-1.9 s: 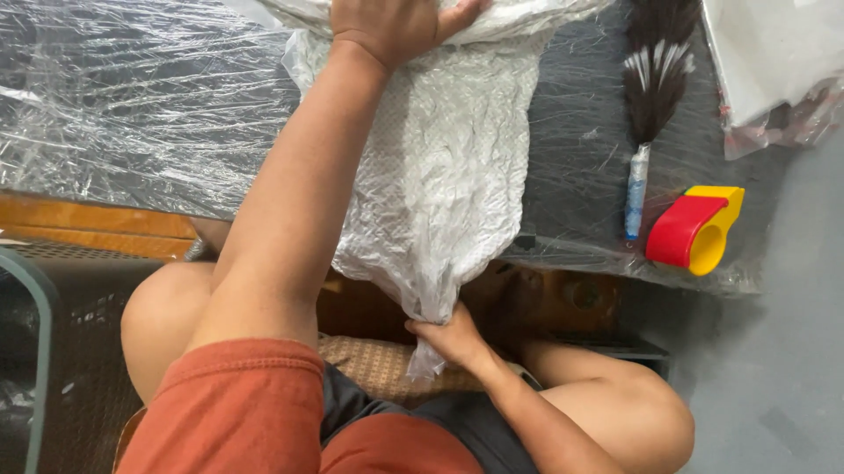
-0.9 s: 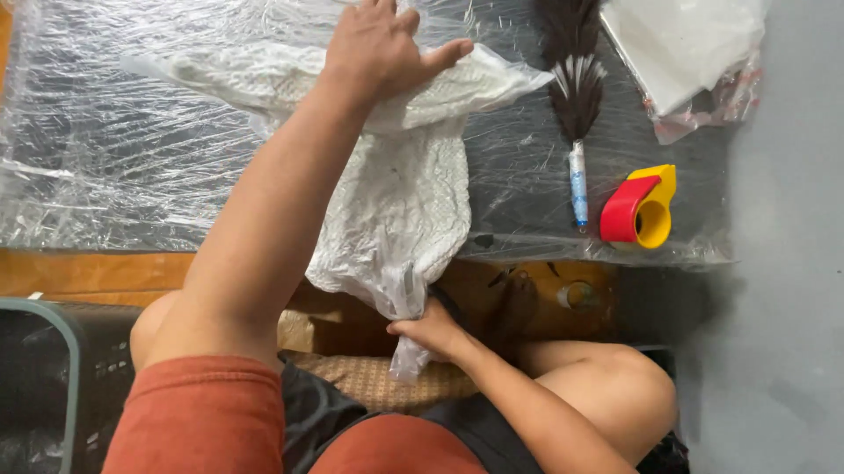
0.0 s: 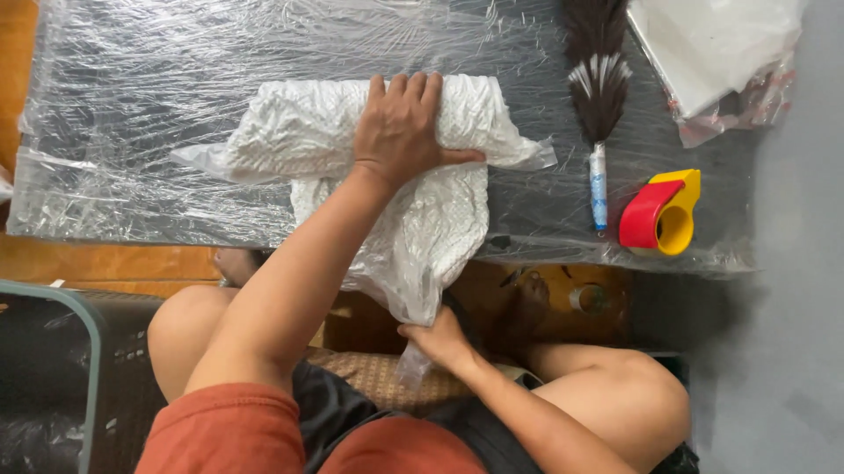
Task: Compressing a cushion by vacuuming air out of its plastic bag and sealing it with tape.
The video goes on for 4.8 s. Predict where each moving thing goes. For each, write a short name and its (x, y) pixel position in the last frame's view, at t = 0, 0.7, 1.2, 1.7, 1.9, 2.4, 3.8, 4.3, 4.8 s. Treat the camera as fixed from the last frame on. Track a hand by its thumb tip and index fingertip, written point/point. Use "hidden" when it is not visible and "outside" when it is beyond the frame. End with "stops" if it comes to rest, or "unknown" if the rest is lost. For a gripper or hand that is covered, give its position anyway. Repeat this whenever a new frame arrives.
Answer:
white cushion in clear plastic bag: (409, 191) (390, 174) (389, 157) (414, 142) (411, 128) (392, 162) (344, 150) (385, 108) (392, 128)
vacuum hose with grey nozzle: (456, 308) (459, 338) (462, 366) (452, 360) (453, 362) (425, 392) (377, 384) (413, 417) (326, 368)
left hand: (489, 156)/(424, 89) (354, 132)/(284, 65) (334, 172)/(277, 172) (347, 140)/(284, 113) (322, 154)/(289, 157) (382, 334)/(429, 324) (352, 393)/(373, 352) (366, 429)/(390, 378) (344, 365)/(350, 358)
right hand: (408, 329)/(412, 317) (411, 333)/(408, 318) (405, 323)/(416, 320) (398, 305)/(412, 300) (403, 303)/(415, 305) (380, 318)/(388, 330) (372, 243)/(359, 262) (447, 188)/(419, 181) (410, 261)/(437, 231)

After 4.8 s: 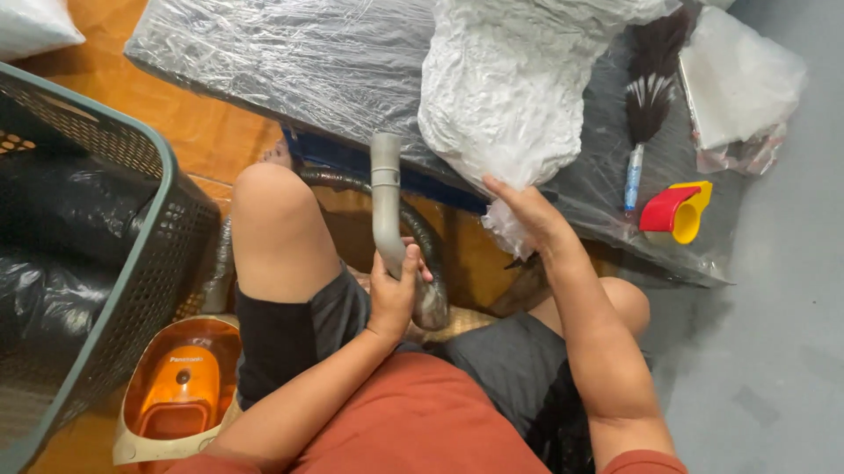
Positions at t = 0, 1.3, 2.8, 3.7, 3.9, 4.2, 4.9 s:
white cushion in clear plastic bag: (508, 72) (507, 82) (488, 92) (510, 83) (518, 81) (516, 76) (537, 13)
vacuum hose with grey nozzle: (390, 244) (389, 202) (437, 238) stops
left hand: (411, 242)/(410, 245) (497, 230)/(494, 225) outside (209, 288)/(202, 294) (374, 135)/(357, 141) (443, 86)/(406, 114) (600, 97)/(555, 26)
right hand: (480, 185)/(495, 180) (497, 223)/(508, 231) (504, 237)/(513, 233) (508, 237)/(517, 247) (510, 228)/(519, 235) (504, 223)/(513, 231) (501, 200)/(510, 212)

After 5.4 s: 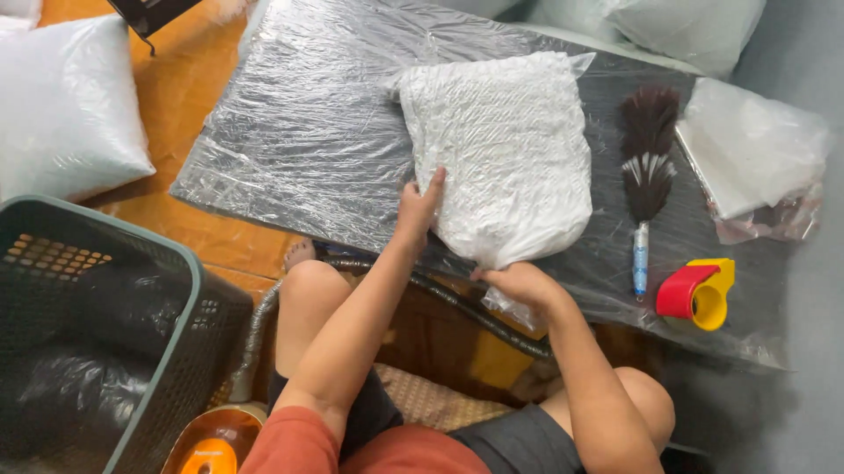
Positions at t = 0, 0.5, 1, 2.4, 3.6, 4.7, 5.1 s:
white cushion in clear plastic bag: (498, 155) (473, 137) (474, 142) (516, 137) (511, 165) stops
left hand: (443, 167)/(422, 175) (488, 159)/(446, 140) (541, 250)/(529, 180) (470, 158)/(442, 151) (495, 288)/(494, 287) (500, 288)/(498, 287) (500, 287)/(499, 291)
right hand: (462, 273)/(488, 270) (481, 270)/(494, 256) (482, 273)/(484, 271) (499, 259)/(508, 263) (494, 296)/(502, 287) (492, 280)/(495, 284) (488, 275)/(493, 285)

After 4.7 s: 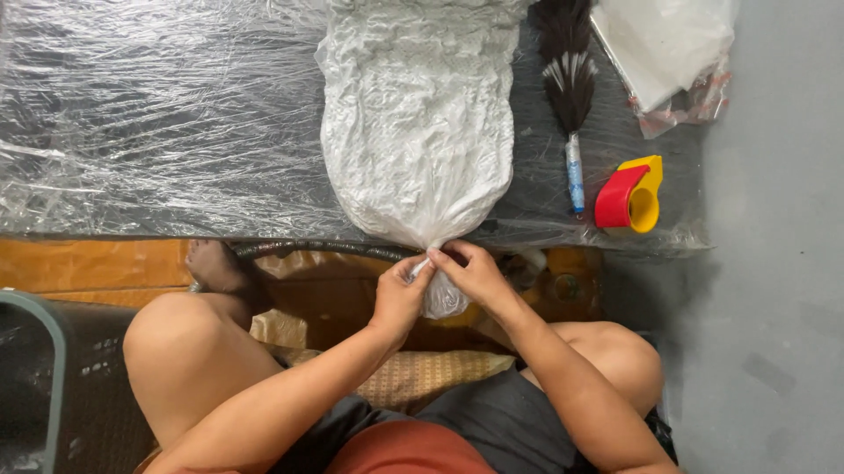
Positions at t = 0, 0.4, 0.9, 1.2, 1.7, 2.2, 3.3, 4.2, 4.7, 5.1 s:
white cushion in clear plastic bag: (417, 112) (422, 112) (415, 90) (426, 88) (432, 110) (432, 112) (418, 87) (408, 124) stops
strip of clear tape: hidden hidden outside outside outside outside outside (438, 255) (422, 250) (427, 254)
left hand: (439, 263)/(436, 259) (438, 263)/(439, 263) (414, 256)/(426, 253) (409, 249)/(420, 247) (402, 245)/(412, 247) (401, 247)/(411, 248) (403, 244)/(415, 251) (409, 243)/(428, 245) (415, 240)/(434, 261) (416, 239)/(435, 264)
right hand: (428, 254)/(433, 253) (423, 249)/(431, 255) (425, 242)/(441, 270) (484, 228)/(484, 245) (627, 283)/(623, 273) (560, 324)/(546, 325) outside (465, 267)/(462, 259) (457, 260)/(454, 252) (467, 251)/(460, 265)

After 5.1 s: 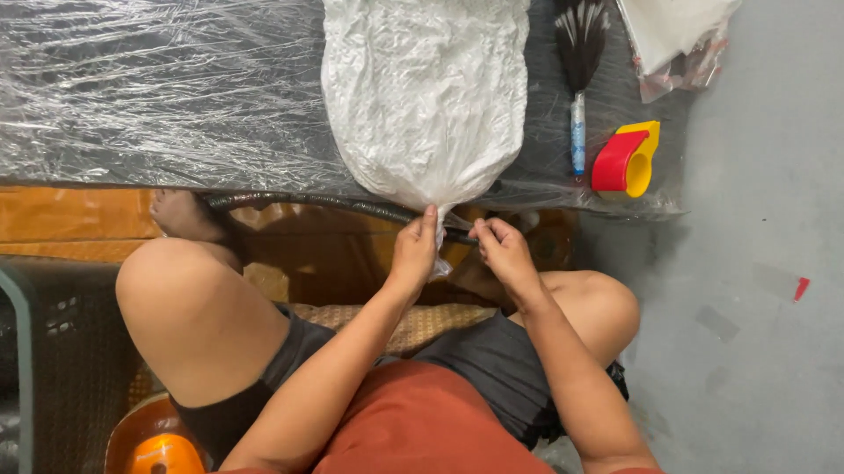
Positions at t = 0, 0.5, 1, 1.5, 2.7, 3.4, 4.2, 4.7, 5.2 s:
white cushion in clear plastic bag: (425, 82) (429, 85) (422, 91) (421, 89) (425, 116) (429, 125) (428, 115) (433, 110) (434, 108)
strip of clear tape: (455, 226) (439, 226) (410, 228) (389, 222) (458, 237) (439, 246) (432, 242) (426, 240) hidden
left hand: (432, 208)/(446, 234) (428, 211)/(445, 237) (421, 217)/(444, 234) (425, 220)/(443, 232) (459, 242)/(461, 249) (431, 237)/(444, 254) (424, 236)/(429, 239) (433, 238)/(435, 243) (441, 246)/(421, 238)
right hand: (480, 222)/(471, 236) (436, 223)/(428, 229) (437, 231)/(438, 237) (427, 235)/(435, 233) (480, 232)/(468, 232) (440, 242)/(438, 248) (436, 237)/(439, 235) (432, 234)/(440, 218) (430, 222)/(432, 206)

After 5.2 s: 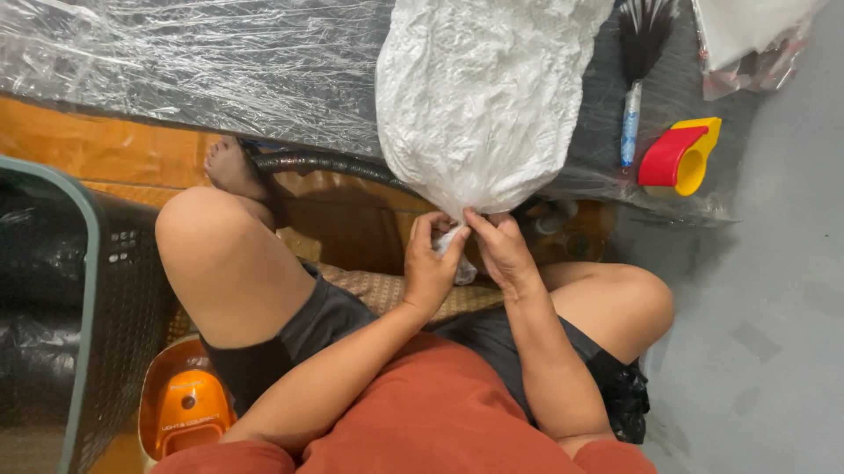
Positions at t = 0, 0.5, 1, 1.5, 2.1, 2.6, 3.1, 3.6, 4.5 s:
white cushion in clear plastic bag: (481, 90) (492, 82) (535, 63) (556, 9) outside outside outside outside outside
left hand: (470, 233)/(450, 223) (480, 230)/(475, 216) (521, 198)/(505, 195) (545, 154)/(547, 143) (529, 116)/(555, 84) (499, 126)/(496, 80) (498, 123)/(473, 81) (503, 76)/(488, 33) (477, 83)/(466, 11)
right hand: (462, 207)/(465, 191) (479, 199)/(479, 197) (526, 213)/(558, 193) (533, 166)/(553, 146) (552, 134)/(565, 122) (486, 138)/(525, 82) (464, 115)/(515, 42) (476, 94)/(505, 41) (480, 77)/outside

